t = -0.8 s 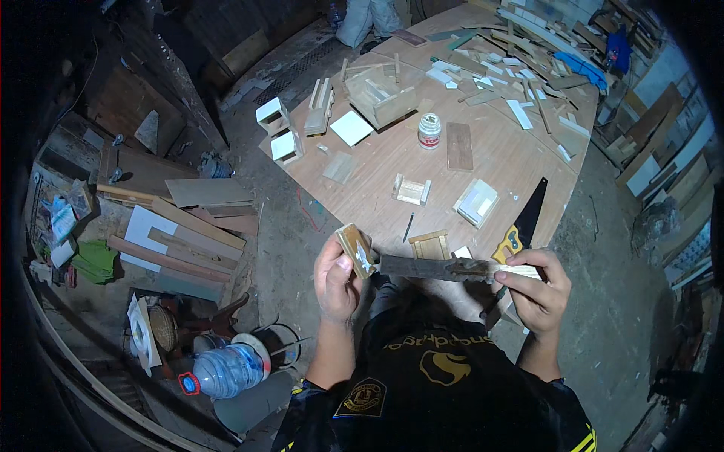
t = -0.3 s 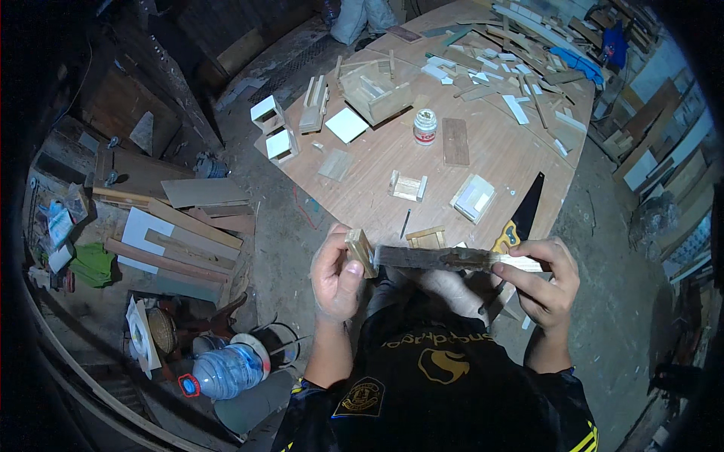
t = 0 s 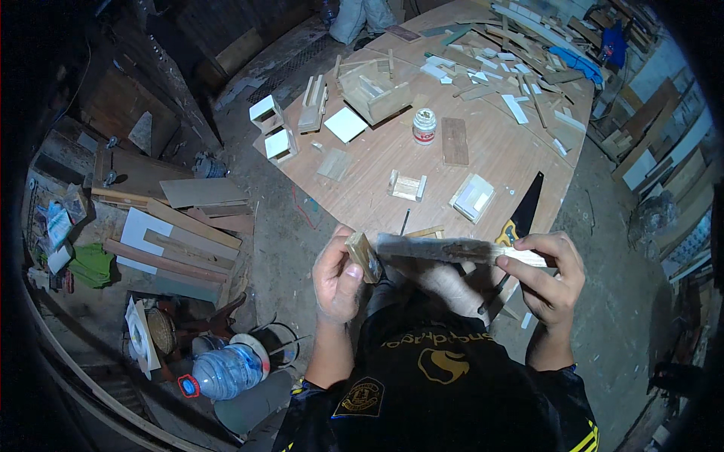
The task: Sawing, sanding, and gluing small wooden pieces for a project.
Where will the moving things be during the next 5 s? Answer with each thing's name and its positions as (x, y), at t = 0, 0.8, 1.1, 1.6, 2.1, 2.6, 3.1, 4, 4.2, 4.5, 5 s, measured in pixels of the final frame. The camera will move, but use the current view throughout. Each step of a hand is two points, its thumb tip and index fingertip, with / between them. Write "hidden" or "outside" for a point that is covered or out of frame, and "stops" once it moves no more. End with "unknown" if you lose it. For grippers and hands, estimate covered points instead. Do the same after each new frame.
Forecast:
small wooden block: (363, 257) (373, 243) (375, 246) (371, 248) (373, 250) (375, 247) (382, 239) (364, 237) (361, 234) (376, 238) (384, 238)
long flat metal blade with wooden handle: (457, 251) (437, 264) (439, 266) (445, 254) (443, 256) (444, 244) (436, 246) (442, 247) (460, 239) (438, 255) (435, 243)
left hand: (356, 270)/(363, 243) (347, 252)/(387, 238) (347, 249)/(388, 242) (346, 245)/(386, 239) (346, 252)/(385, 243) (354, 244)/(391, 238) (357, 240)/(388, 233) (346, 241)/(371, 240) (344, 237)/(367, 250) (354, 238)/(382, 232) (359, 242)/(389, 228)
right hand: (514, 270)/(505, 259) (480, 262)/(472, 252) (481, 264)/(474, 254) (486, 258)/(482, 252) (483, 260)/(477, 253) (490, 252)/(484, 239) (482, 264)/(477, 247) (494, 267)/(490, 259) (501, 262)/(500, 253) (488, 269)/(476, 255) (484, 267)/(478, 249)

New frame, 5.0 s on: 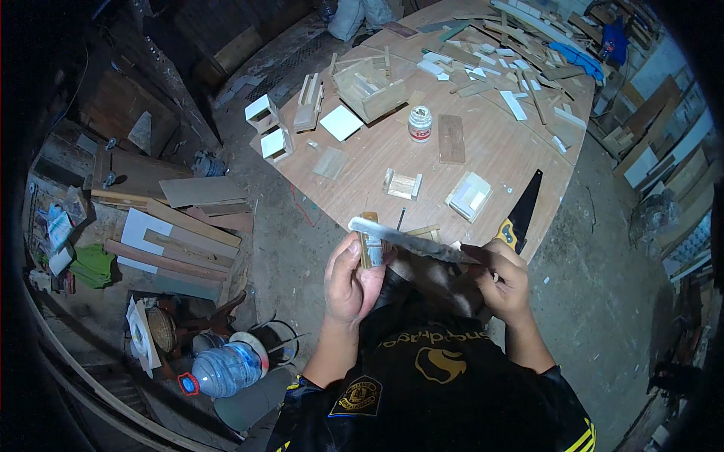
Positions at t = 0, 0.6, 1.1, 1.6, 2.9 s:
small wooden block: (371, 241) (366, 238) (350, 238) (363, 245) (366, 249)
long flat metal blade with wooden handle: (425, 245) (418, 253) (444, 249) (437, 248) (438, 237)
left hand: (345, 245)/(377, 231) (341, 247)/(371, 227) (330, 244)/(358, 253) (337, 250)/(372, 242) (340, 250)/(382, 235)
right hand: (475, 270)/(469, 252) (463, 272)/(462, 262) (486, 273)/(480, 262) (483, 273)/(479, 266) (486, 257)/(481, 251)

